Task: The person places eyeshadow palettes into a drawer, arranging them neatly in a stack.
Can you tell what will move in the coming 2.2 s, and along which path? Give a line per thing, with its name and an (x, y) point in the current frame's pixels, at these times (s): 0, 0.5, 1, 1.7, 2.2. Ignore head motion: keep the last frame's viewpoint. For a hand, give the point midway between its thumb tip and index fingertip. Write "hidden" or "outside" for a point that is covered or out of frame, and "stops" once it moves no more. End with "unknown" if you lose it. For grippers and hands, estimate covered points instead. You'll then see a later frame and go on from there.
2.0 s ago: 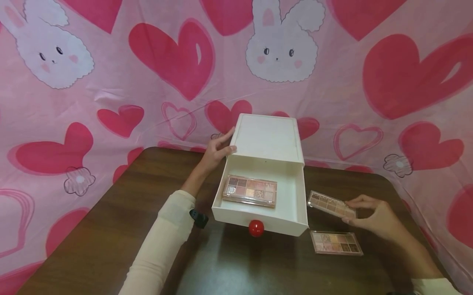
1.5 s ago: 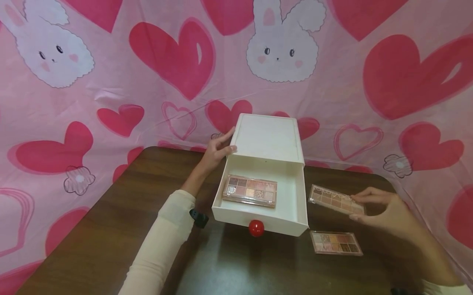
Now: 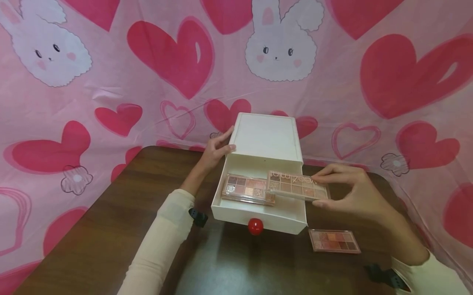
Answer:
beige eyeshadow palette: (298, 187) (270, 183) (254, 184) stops
right hand: (315, 194) (286, 188) (270, 191) (266, 190) (293, 187)

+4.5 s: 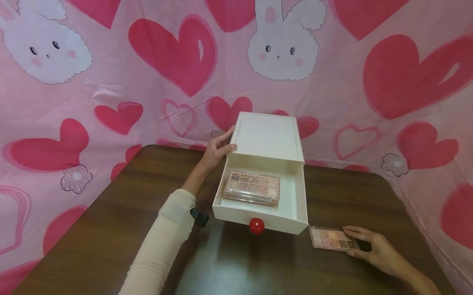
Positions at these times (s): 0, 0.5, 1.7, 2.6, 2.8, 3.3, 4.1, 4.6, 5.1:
pink and brown eyeshadow palette: (335, 239) (336, 238) (342, 218) (345, 199) (339, 195) (315, 189) (270, 181) (257, 180) (256, 180)
right hand: (347, 245) (348, 244) (359, 227) (366, 210) (361, 205) (334, 197) (286, 185) (270, 185) (280, 181)

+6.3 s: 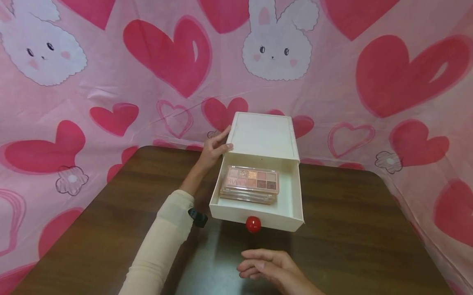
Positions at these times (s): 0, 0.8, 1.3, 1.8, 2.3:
pink and brown eyeshadow palette: (251, 179) (251, 179) (252, 178) (253, 168) (252, 158)
white drawer with red knob: (257, 196) (257, 196) (258, 193) (259, 183) (261, 171)
right hand: (249, 260) (242, 226) (243, 224) (246, 206) (251, 183)

